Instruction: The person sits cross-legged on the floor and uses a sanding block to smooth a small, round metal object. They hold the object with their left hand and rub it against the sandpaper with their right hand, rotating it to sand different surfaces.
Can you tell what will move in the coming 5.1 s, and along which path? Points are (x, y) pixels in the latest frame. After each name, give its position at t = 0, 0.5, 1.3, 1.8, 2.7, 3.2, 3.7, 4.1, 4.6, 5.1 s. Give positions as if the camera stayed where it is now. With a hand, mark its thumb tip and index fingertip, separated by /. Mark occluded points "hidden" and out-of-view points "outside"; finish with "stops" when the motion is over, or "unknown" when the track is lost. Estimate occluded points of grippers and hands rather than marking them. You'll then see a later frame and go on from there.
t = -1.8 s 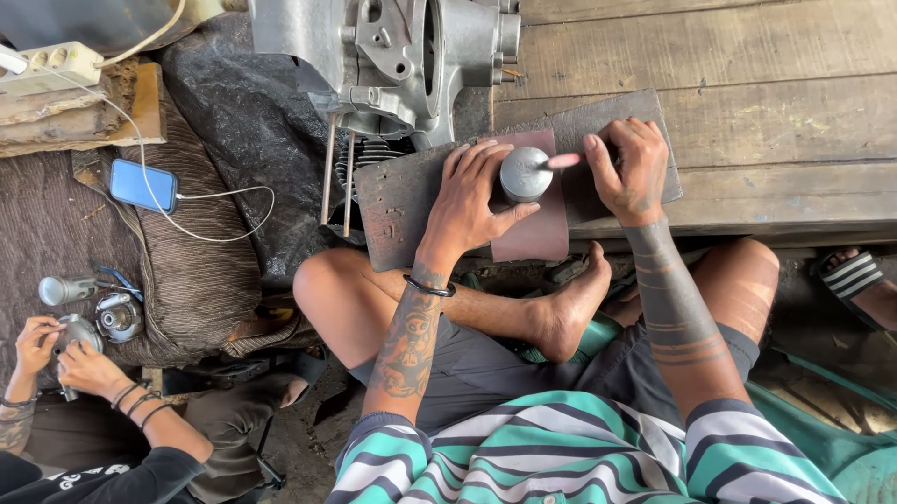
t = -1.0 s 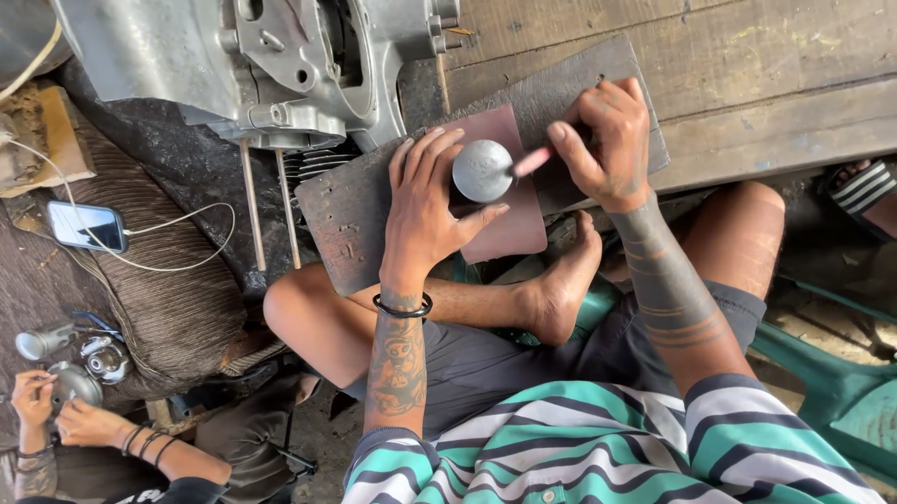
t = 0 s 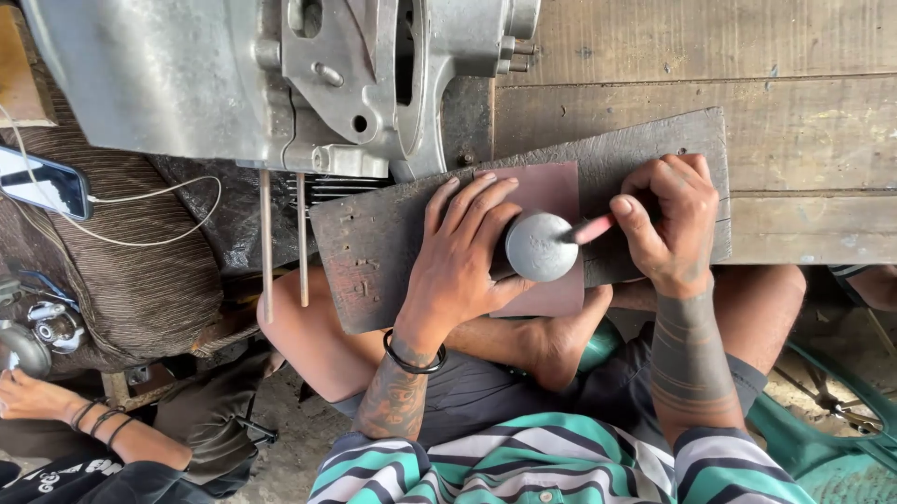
small pink-handled brush: (594, 228) (589, 232) (591, 212) (575, 226) (589, 232) (596, 198) (593, 198) (596, 204) stops
left hand: (543, 270)/(520, 209) (540, 267)/(523, 209) (555, 277)/(527, 210) (554, 279)/(529, 208) (583, 291)/(550, 215) (565, 279)/(528, 211) stops
right hand: (611, 202)/(625, 200) (611, 206)/(624, 201) (625, 185)/(640, 203) (598, 226)/(632, 212) (625, 223)/(649, 215) (627, 185)/(662, 207) (628, 192)/(650, 202) (630, 193)/(650, 204) (630, 203)/(645, 205) (628, 197)/(642, 206)

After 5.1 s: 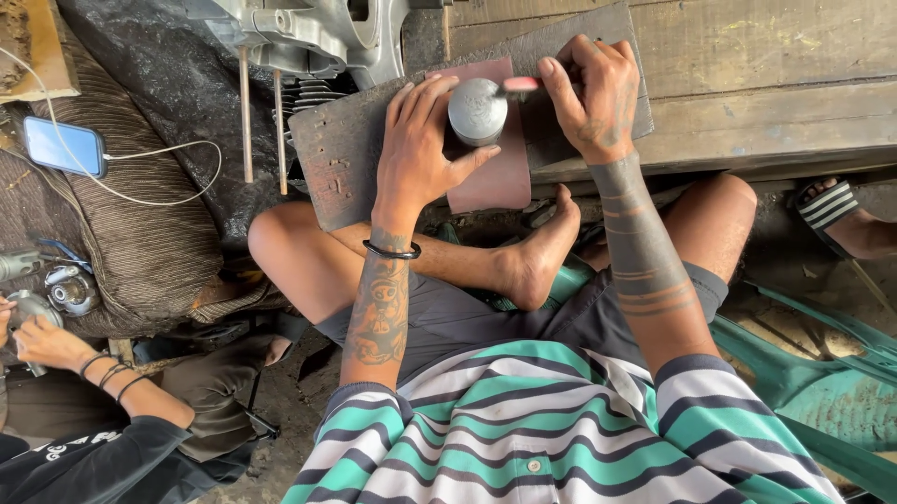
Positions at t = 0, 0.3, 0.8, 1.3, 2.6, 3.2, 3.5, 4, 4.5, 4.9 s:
small pink-handled brush: (521, 84) (522, 90) (522, 96) (520, 102) (522, 86) (521, 102) (522, 96) (524, 97) (523, 92) (525, 85)

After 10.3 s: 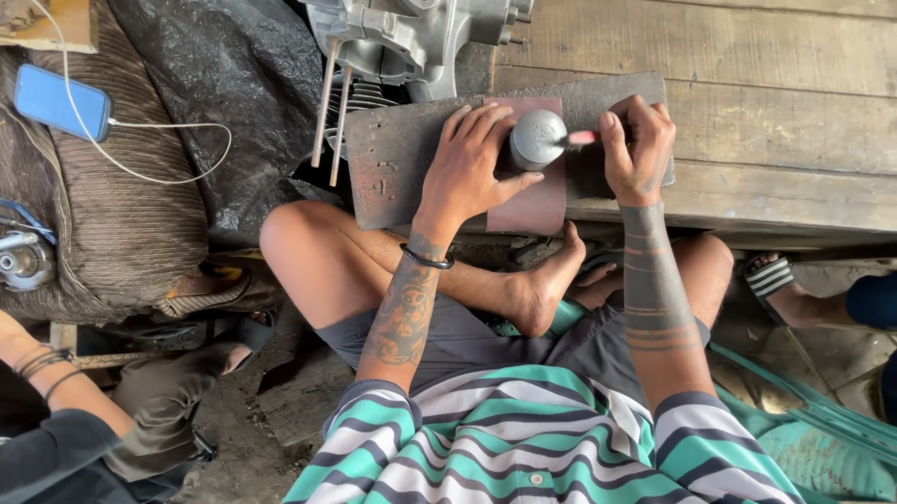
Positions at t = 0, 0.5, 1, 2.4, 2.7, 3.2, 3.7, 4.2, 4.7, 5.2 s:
small pink-handled brush: (582, 137) (581, 133) (576, 139) (576, 120) (574, 122) (570, 138) (569, 142) (564, 114) (563, 132) (560, 117)
right hand: (607, 114)/(609, 134) (598, 116)/(610, 129) (592, 119)/(605, 129) (596, 99)/(614, 134) (590, 107)/(611, 130) (588, 117)/(605, 142) (586, 121)/(602, 141) (578, 84)/(595, 109) (577, 101)/(589, 117) (575, 92)/(591, 111)

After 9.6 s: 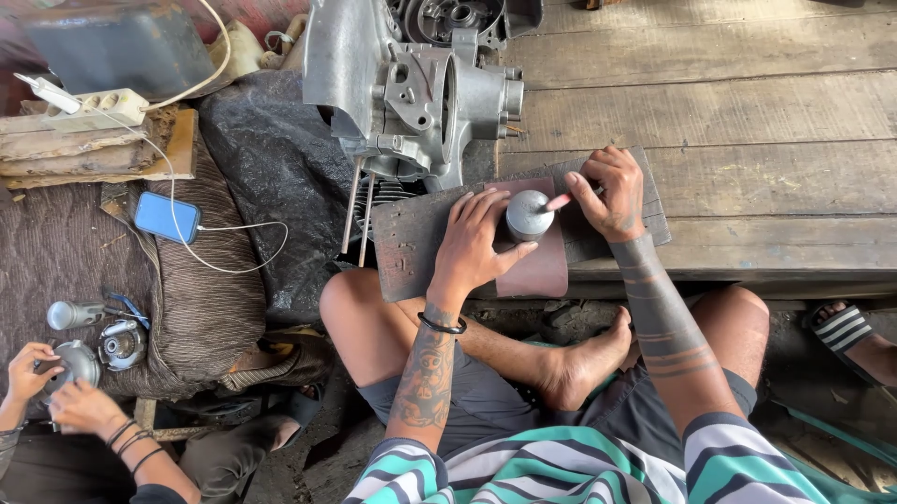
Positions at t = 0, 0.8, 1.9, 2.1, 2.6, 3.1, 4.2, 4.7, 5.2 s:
right hand: (566, 175)/(585, 193) (566, 177)/(585, 194) (571, 168)/(590, 189) (566, 176)/(587, 195) (565, 176)/(585, 193) (566, 177)/(585, 194) (573, 176)/(593, 195) (559, 184)/(583, 178) (587, 165)/(611, 189)

